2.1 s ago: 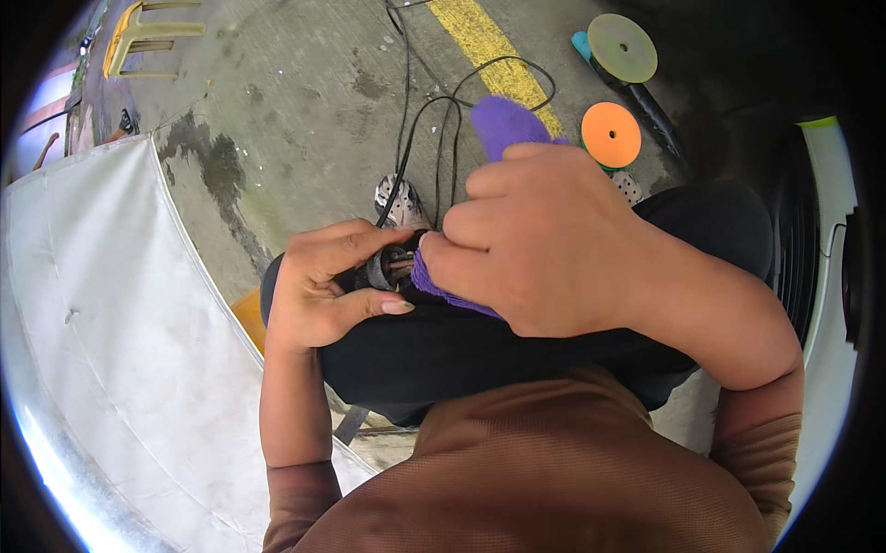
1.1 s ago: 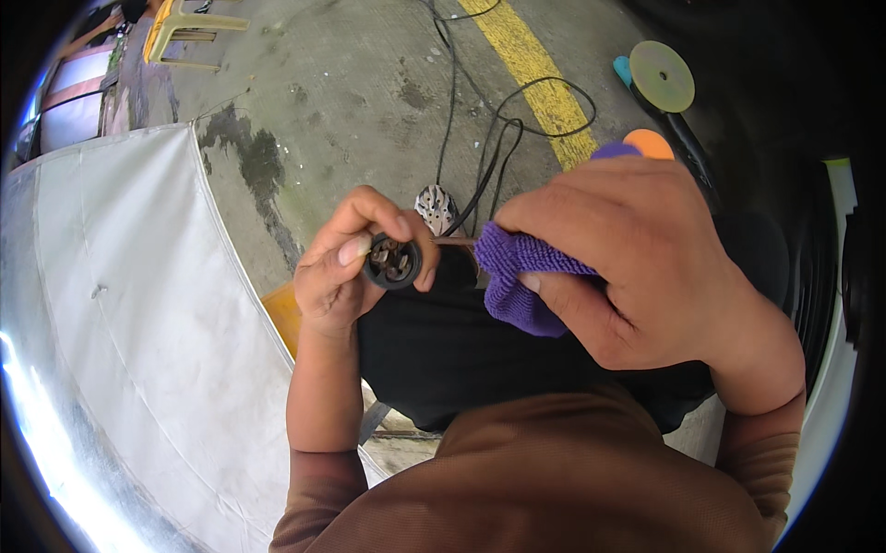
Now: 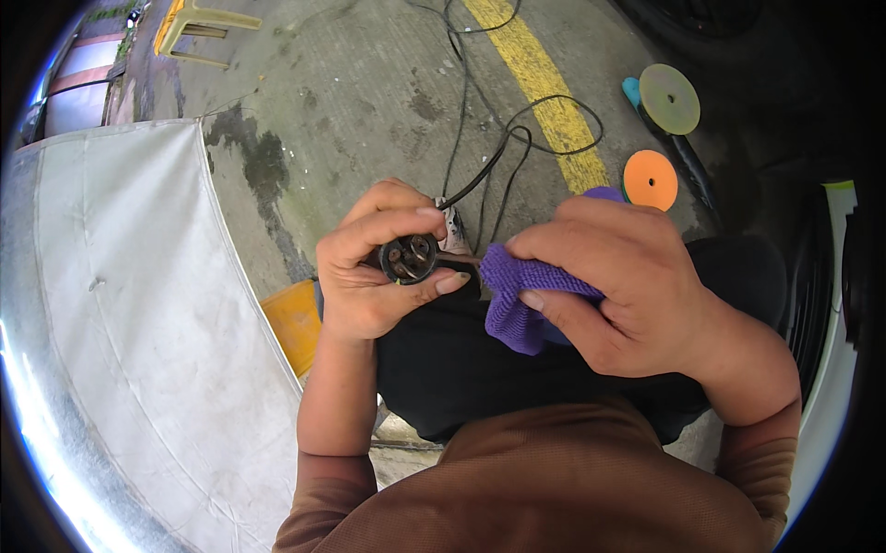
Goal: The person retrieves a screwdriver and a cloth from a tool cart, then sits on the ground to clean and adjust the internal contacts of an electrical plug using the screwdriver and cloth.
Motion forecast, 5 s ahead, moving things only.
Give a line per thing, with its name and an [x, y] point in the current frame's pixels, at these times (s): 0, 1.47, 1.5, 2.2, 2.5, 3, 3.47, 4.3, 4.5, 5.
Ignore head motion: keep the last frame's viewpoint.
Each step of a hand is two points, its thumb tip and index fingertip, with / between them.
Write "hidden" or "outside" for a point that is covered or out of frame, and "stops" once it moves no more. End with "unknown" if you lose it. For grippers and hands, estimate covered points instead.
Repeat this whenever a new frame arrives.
black round electrical plug with cord: [408, 257] [427, 271] [427, 264] [388, 259] [387, 258] [369, 251] [364, 237] [231, 160] [132, 181] [30, 199]
purple cloth wrapped around a thin metal tool: [529, 290] [562, 322] [561, 315] [552, 293] [548, 289] [575, 260] [581, 248] [696, 151] [690, 160] [692, 182]
left hand: [461, 285]/[442, 218] [479, 307]/[440, 242] [480, 303]/[439, 238] [470, 277]/[411, 221] [468, 277]/[420, 233] [433, 248]/[371, 216] [416, 243]/[364, 197] [242, 144]/[237, 143] [140, 158]/[143, 161] [49, 161]/[44, 173]
right hand: [543, 294]/[530, 254] [574, 313]/[561, 281] [571, 311]/[558, 279] [564, 291]/[559, 268] [564, 283]/[558, 259] [592, 249]/[586, 223] [604, 224]/[599, 195] [731, 67]/[724, 67] [721, 83]/[709, 65] [718, 111]/[707, 93]

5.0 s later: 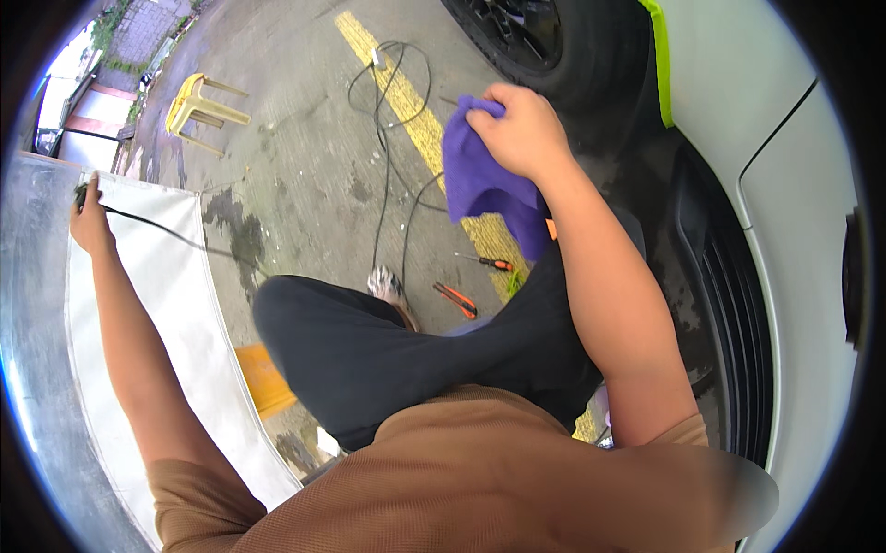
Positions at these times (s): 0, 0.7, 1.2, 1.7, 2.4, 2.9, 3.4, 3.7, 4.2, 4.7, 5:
black round electrical plug with cord: [84, 196] [265, 261] [264, 276] [281, 338] [282, 326] [285, 323] [284, 323] [273, 339] [265, 344] [290, 309] [295, 308]
purple cloth wrapped around a thin metal tool: [485, 177] [401, 207] [353, 222] [289, 314] [278, 316] [277, 312] [390, 242] [408, 245] [389, 237] stops
black and orange screwdriver: [489, 261] [489, 261] [489, 261] [489, 261] [489, 261] [489, 261] [488, 261] [487, 260] [486, 260] [430, 198] [268, 262]
left hand: [104, 179]/[97, 186] [289, 267]/[270, 257] [288, 278]/[272, 266] [313, 328]/[283, 325] [304, 314]/[285, 316] [304, 328]/[292, 317] [302, 306]/[290, 308] [288, 319]/[276, 323] [283, 326]/[269, 329] [308, 294]/[290, 298] [317, 297]/[301, 300]
right hand: [475, 116]/[483, 109] [421, 163]/[429, 155] [385, 186]/[389, 177] [328, 324]/[314, 306] [307, 323]/[297, 309] [306, 315]/[299, 305] [396, 197]/[407, 197] [407, 222]/[417, 220] [508, 278]/[513, 267] [457, 213]/[462, 197] [350, 283]/[342, 264]

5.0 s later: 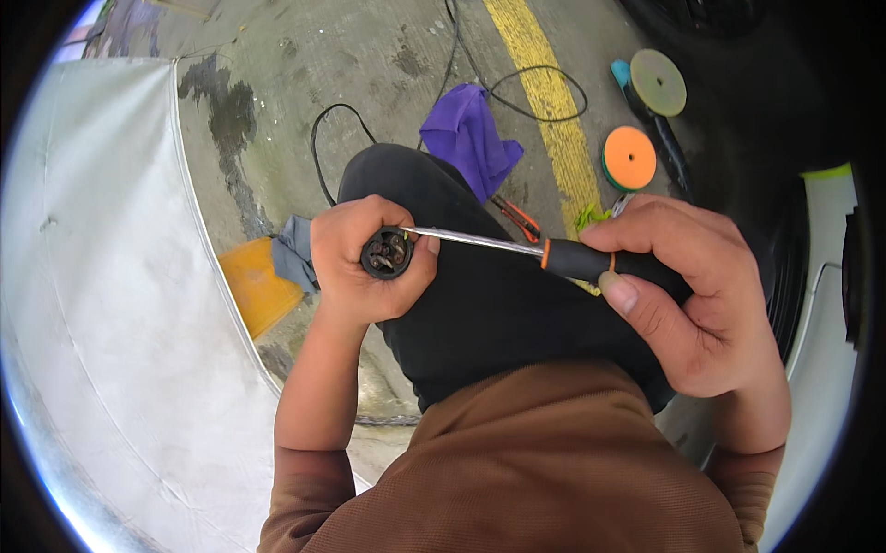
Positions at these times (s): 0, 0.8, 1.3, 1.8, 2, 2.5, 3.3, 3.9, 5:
black round electrical plug with cord: [386, 253] [415, 261] [419, 259] [431, 261] [420, 253] [429, 262] [445, 247] [418, 257] [431, 260]
black and orange screwdriver: [565, 257] [554, 274] [560, 267] [557, 268] [540, 255] [553, 263] [562, 265] [614, 272] [584, 303]
left hand: [429, 236]/[403, 241] [444, 247]/[422, 251] [444, 248]/[427, 249] [442, 253]/[430, 247] [437, 249]/[423, 240] [442, 253]/[429, 247] [456, 246]/[441, 233] [470, 264]/[438, 243] [454, 237]/[428, 249]
right hand: [618, 284]/[599, 239] [616, 324]/[584, 279] [618, 318]/[587, 273] [600, 305]/[570, 259] [590, 280]/[558, 230] [589, 285]/[566, 265] [625, 289]/[593, 233] [670, 327]/[614, 243] [622, 332]/[563, 265]

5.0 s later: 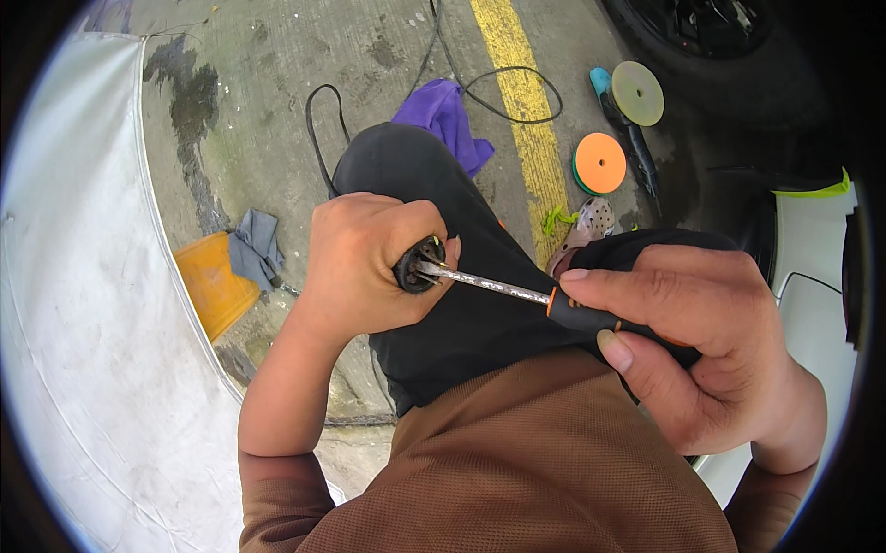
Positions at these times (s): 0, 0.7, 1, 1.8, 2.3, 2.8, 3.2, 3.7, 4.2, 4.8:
black round electrical plug with cord: [419, 265] [440, 266] [437, 270] [455, 265] [454, 256] [440, 246] [429, 243] [417, 259] [424, 256] [434, 254]
black and orange screwdriver: [568, 308] [568, 311] [566, 307] [578, 301] [561, 283] [540, 269] [545, 264] [565, 308] [564, 308] [568, 302]
left hand: [443, 241]/[419, 254] [442, 240]/[424, 251] [434, 253]/[422, 250] [449, 252]/[441, 241] [448, 240]/[443, 237] [448, 224]/[434, 231] [451, 232]/[435, 232] [454, 220]/[429, 242] [460, 217]/[434, 235] [460, 217]/[439, 233]
right hand: [630, 345]/[581, 282] [609, 344]/[576, 289] [604, 331]/[570, 294] [610, 322]/[580, 274] [627, 318]/[593, 262] [630, 316]/[582, 254] [626, 307]/[585, 258] [628, 335]/[576, 273] [635, 324]/[591, 284] [628, 325]/[585, 283]

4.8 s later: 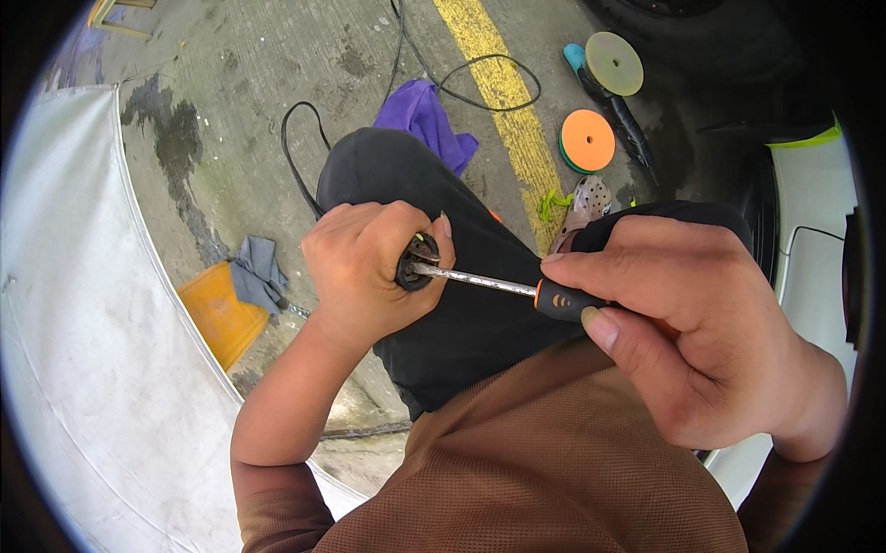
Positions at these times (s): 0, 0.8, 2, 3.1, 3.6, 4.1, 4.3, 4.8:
black round electrical plug with cord: [417, 263] [432, 277] [441, 259] [341, 304] [302, 297] [164, 327] [390, 438] [626, 280]
black and orange screwdriver: [552, 299] [558, 308] [518, 278] [580, 321] [605, 369] [702, 274] [638, 47] [693, 129]
left hand: [439, 220]/[417, 241] [438, 258]/[428, 260] [439, 240]/[433, 237] [417, 272]/[367, 270] [374, 251]/[307, 237] [361, 330]/[176, 211] [639, 422]/[573, 175] [703, 307]/[728, 250]
right hand: [621, 315]/[567, 276] [599, 319]/[553, 284] [620, 339]/[556, 274] [635, 359]/[610, 302] [646, 401]/[638, 351] [687, 352]/[701, 261] [560, 247]/[564, 155] [577, 204]/[612, 174]

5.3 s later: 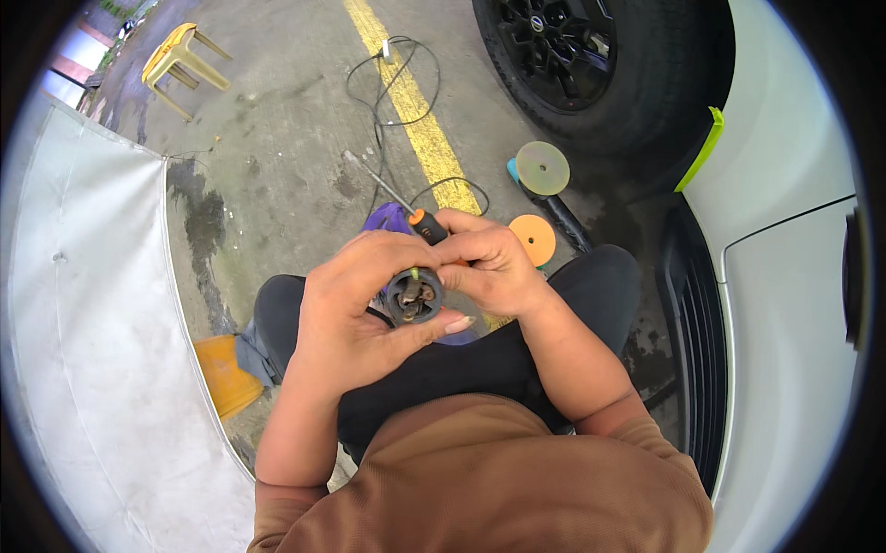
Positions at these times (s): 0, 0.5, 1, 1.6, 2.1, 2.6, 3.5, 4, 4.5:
black round electrical plug with cord: [413, 296] [416, 295] [410, 291] [417, 221] [409, 266] [427, 273] [452, 287] [429, 270] [428, 276]
black and orange screwdriver: [425, 225] [417, 235] [407, 240] [408, 187] [456, 204] [444, 222] [442, 228] [469, 219] [450, 224]
left hand: [458, 324]/[439, 256] [464, 314]/[428, 259] [462, 307]/[413, 259] [348, 253]/[349, 199] [438, 291]/[403, 237] [458, 289]/[435, 236] [479, 311]/[461, 247] [469, 292]/[435, 234] [471, 291]/[432, 245]
right hand: [430, 288]/[422, 274] [423, 297]/[416, 282] [416, 299]/[410, 281] [435, 260]/[438, 269] [417, 269]/[427, 232] [431, 271]/[426, 252] [455, 273]/[431, 263] [446, 267]/[445, 254] [441, 273]/[435, 264]

